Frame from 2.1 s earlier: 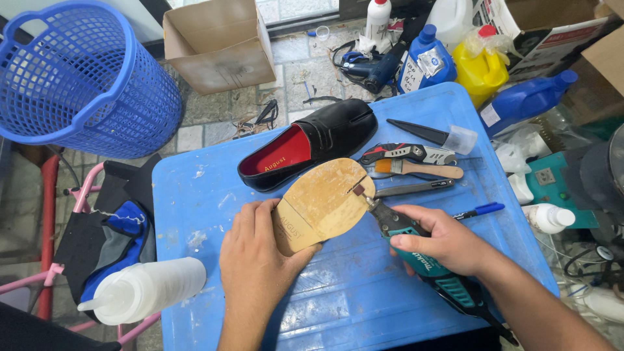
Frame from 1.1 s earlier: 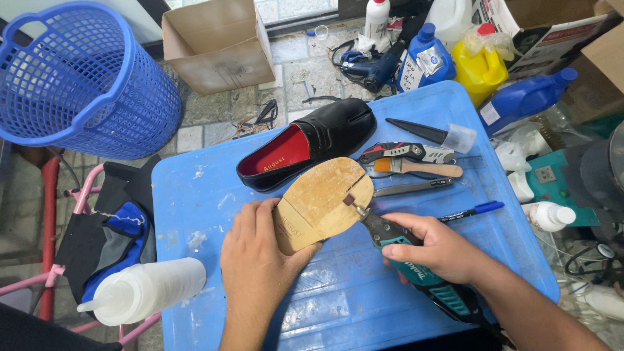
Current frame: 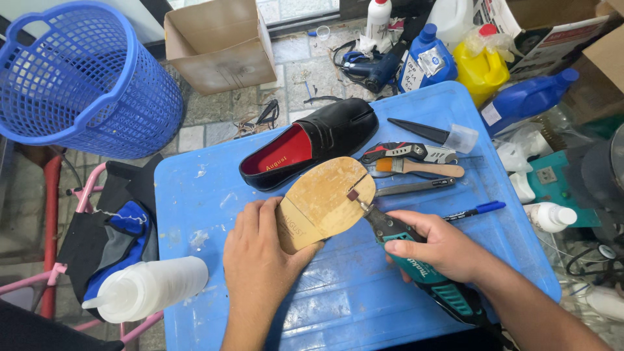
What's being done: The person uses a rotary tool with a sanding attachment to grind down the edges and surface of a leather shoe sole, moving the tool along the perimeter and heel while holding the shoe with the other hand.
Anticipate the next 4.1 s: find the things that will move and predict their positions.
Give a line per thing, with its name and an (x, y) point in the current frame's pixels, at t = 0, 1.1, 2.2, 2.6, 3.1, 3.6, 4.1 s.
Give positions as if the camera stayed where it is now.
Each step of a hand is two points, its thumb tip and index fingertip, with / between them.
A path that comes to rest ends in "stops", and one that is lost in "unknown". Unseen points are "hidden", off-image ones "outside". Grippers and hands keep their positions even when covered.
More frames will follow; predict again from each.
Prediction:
black loafer with tan leather sole: (312, 208) (314, 207) (313, 236) stops
teal and black rotary tool: (421, 261) (422, 265) (430, 221) (407, 209) (399, 195) stops
left hand: (320, 246)/(278, 200) (320, 244)/(279, 198) (307, 269)/(302, 207) (304, 269)/(300, 209) (306, 270)/(300, 208) stops
right hand: (389, 246)/(376, 232) (388, 248)/(373, 234) (412, 255)/(391, 198) (391, 237)/(358, 191) (386, 219)/(348, 184) (384, 225)/(347, 187) (379, 224)/(345, 185)

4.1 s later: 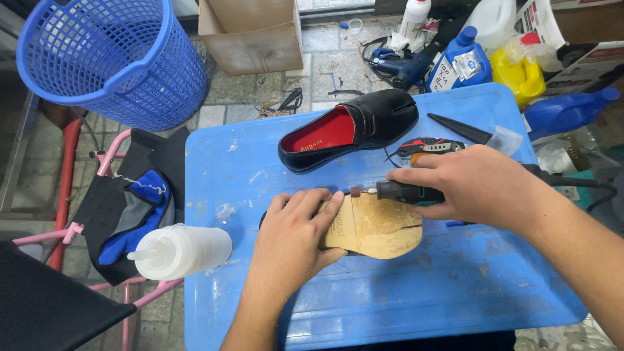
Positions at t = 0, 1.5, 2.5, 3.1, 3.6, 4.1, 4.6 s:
black loafer with tan leather sole: (345, 223) (344, 223) (344, 223) (342, 209) stops
teal and black rotary tool: (439, 191) (440, 209) (443, 216) (447, 202) (441, 195) (441, 200) (441, 215)
left hand: (341, 257)/(340, 194) (340, 258)/(340, 193) (339, 258)/(341, 194) (338, 241)/(338, 182) stops
right hand: (416, 218)/(386, 175) (418, 230)/(383, 192) (420, 238)/(386, 198) (419, 224)/(395, 180) (412, 217)/(390, 174) (413, 224)/(390, 182) (418, 238)/(386, 195)

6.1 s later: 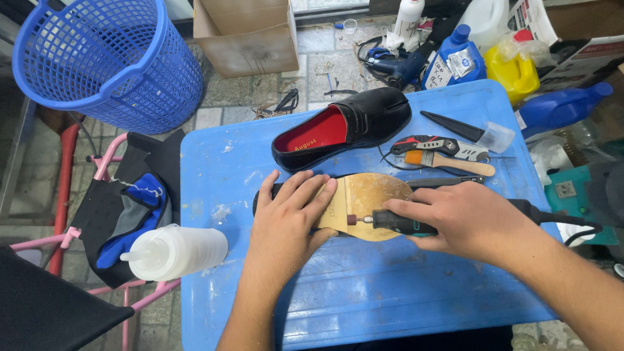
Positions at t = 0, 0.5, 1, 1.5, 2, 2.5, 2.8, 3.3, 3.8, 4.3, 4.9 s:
teal and black rotary tool: (437, 220) (437, 221) (440, 223) (438, 230) (438, 226) (439, 223) (438, 227) (438, 226) (439, 235) (439, 209) (436, 212)
right hand: (417, 244)/(385, 205) (411, 245)/(385, 203) (412, 249)/(387, 204) (410, 254)/(384, 212) (413, 251)/(386, 208) (416, 251)/(388, 207) (416, 253)/(384, 210) (415, 251)/(386, 209) (421, 259)/(387, 220) (416, 233)/(384, 191) (417, 236)/(383, 196)

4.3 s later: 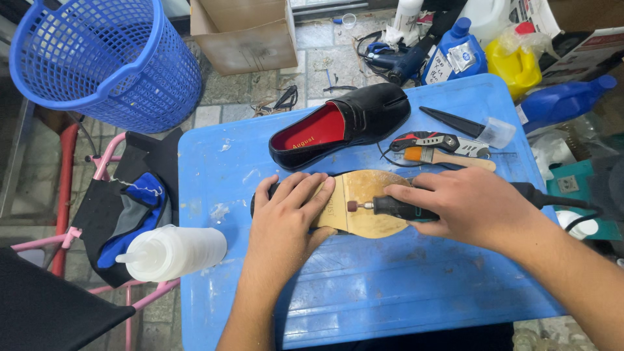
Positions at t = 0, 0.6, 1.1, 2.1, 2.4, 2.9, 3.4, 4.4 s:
teal and black rotary tool: (438, 206) (435, 208) (435, 210) (434, 193) (435, 205) (435, 206) (438, 189) (435, 195)
right hand: (415, 230)/(382, 189) (416, 233)/(381, 193) (414, 236)/(383, 194) (404, 214)/(383, 173) (411, 226)/(378, 188) (413, 230)/(382, 191) (410, 206)/(389, 166) (411, 213)/(383, 174)

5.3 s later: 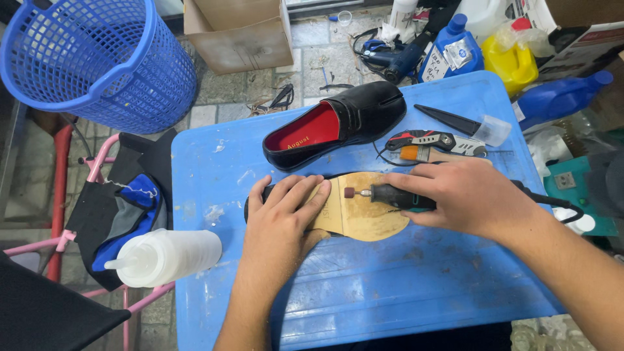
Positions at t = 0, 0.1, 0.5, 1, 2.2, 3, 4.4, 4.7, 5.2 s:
black loafer with tan leather sole: (331, 205) (331, 206) (331, 205) (331, 205) (322, 218) (317, 220) (292, 245) (311, 251) (380, 169)
teal and black rotary tool: (434, 198) (434, 198) (432, 210) (434, 207) (483, 201) (464, 192) (486, 193) (504, 192) (528, 212)
left hand: (327, 236)/(327, 182) (327, 235)/(326, 183) (325, 236)/(326, 182) (327, 235)/(325, 181) (314, 233)/(322, 193) (281, 262)/(262, 241) (327, 278)/(260, 236) (345, 308)/(284, 243) (387, 234)/(373, 159)
right hand: (406, 218)/(382, 178) (406, 219)/(382, 179) (409, 232)/(377, 192) (410, 231)/(380, 189) (466, 229)/(474, 182) (446, 206)/(466, 173) (461, 216)/(474, 165) (473, 214)/(490, 169) (492, 222)/(508, 180)

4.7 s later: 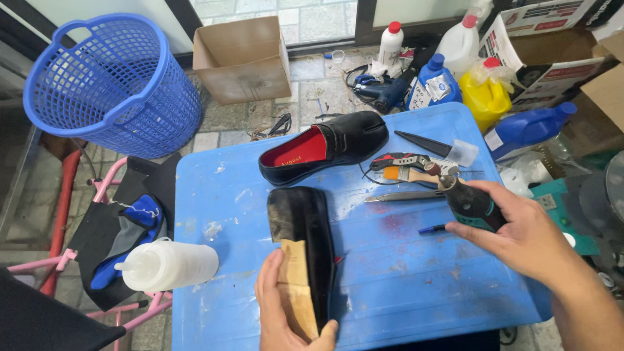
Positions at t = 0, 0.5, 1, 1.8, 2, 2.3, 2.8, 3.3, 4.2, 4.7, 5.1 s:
black loafer with tan leather sole: (301, 263) (365, 187) (353, 201) (351, 197) (351, 198) (351, 193) (361, 198) (360, 197) (351, 193) stops
teal and black rotary tool: (476, 208) (498, 226) (444, 261) (432, 267) (433, 266) (432, 264) (456, 255) (459, 270) (433, 266) (427, 272) (422, 277)
left hand: (332, 318)/(275, 253) (371, 246)/(355, 176) (344, 218)/(332, 182) (340, 211)/(329, 174) (341, 212)/(330, 175) (337, 206)/(327, 172) (332, 210)/(320, 179) (330, 202)/(329, 178) (325, 199)/(331, 174) stops
right hand: (449, 228)/(463, 187) (466, 235)/(480, 197) (424, 275)/(422, 234) (406, 282)/(401, 234) (407, 283)/(403, 236) (409, 280)/(403, 231) (455, 269)/(431, 232) (447, 270)/(426, 233) (409, 278)/(402, 226) (406, 287)/(395, 234) (400, 293)/(391, 240)

